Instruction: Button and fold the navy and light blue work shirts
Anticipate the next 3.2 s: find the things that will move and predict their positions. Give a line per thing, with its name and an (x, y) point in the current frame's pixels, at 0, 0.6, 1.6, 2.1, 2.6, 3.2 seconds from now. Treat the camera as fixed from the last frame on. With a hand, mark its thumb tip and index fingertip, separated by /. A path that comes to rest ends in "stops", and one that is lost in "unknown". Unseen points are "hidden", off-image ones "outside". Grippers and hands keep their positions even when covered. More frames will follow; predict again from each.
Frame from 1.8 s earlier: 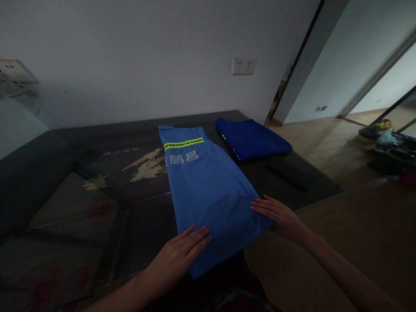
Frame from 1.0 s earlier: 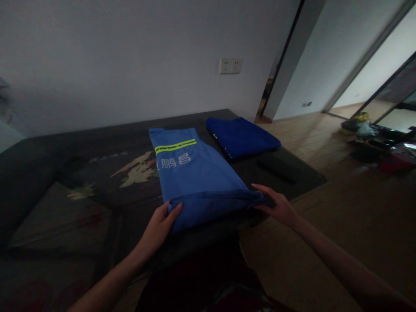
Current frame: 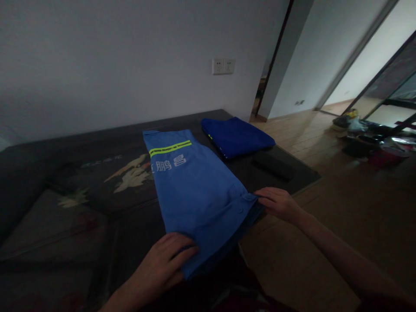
light blue work shirt: (198, 195) (198, 197) (203, 209) (196, 183) (197, 174) (198, 198)
left hand: (184, 264)/(198, 251) (183, 259)/(197, 251) (242, 178)/(238, 177) (238, 189)/(242, 176) (219, 198)/(228, 191) (179, 253)/(204, 239)
right hand: (261, 204)/(257, 203) (265, 211)/(254, 207) (263, 216)/(250, 211) (262, 214)/(249, 213) (260, 212)/(246, 202) (257, 211)/(242, 201)

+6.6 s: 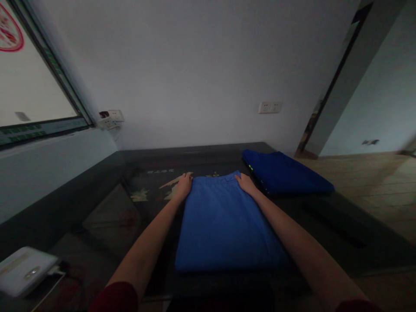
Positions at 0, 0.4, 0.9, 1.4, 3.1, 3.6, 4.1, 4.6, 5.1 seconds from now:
light blue work shirt: (224, 224) (224, 225) (221, 221) (221, 221) (222, 212) (223, 224) (219, 228) (222, 227) (223, 229)
left hand: (192, 177)/(191, 178) (192, 178)/(193, 178) (185, 196)/(186, 195) (182, 257)/(175, 250) (180, 239)/(176, 235) (185, 261)/(180, 251) (184, 241)/(179, 228) (188, 227)/(183, 218) (188, 220)/(185, 207)
right hand: (236, 175)/(236, 178) (234, 179)/(239, 178) (277, 221)/(280, 227) (269, 269)/(279, 267) (274, 233)/(279, 237) (280, 254)/(285, 251) (299, 253)/(295, 250) (274, 238)/(279, 249) (290, 229)/(284, 218)

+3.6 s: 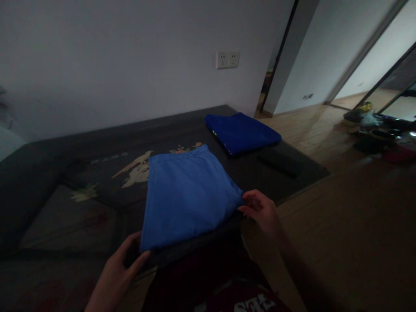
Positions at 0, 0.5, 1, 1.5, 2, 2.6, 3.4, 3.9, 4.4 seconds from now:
left hand: (151, 243)/(146, 235) (148, 225)/(141, 214) (150, 210)/(146, 203) (147, 204)/(143, 192) (170, 199)/(167, 185) (168, 194)/(167, 184) (164, 169)/(163, 160) (153, 167)/(149, 166) (158, 159)/(155, 157)
right hand: (239, 205)/(243, 201) (254, 198)/(252, 196) (235, 193)/(240, 200) (246, 182)/(242, 174) (204, 186)/(209, 173) (207, 182)/(209, 168) (193, 163)/(195, 153) (206, 157)/(213, 160) (200, 156)/(202, 153)

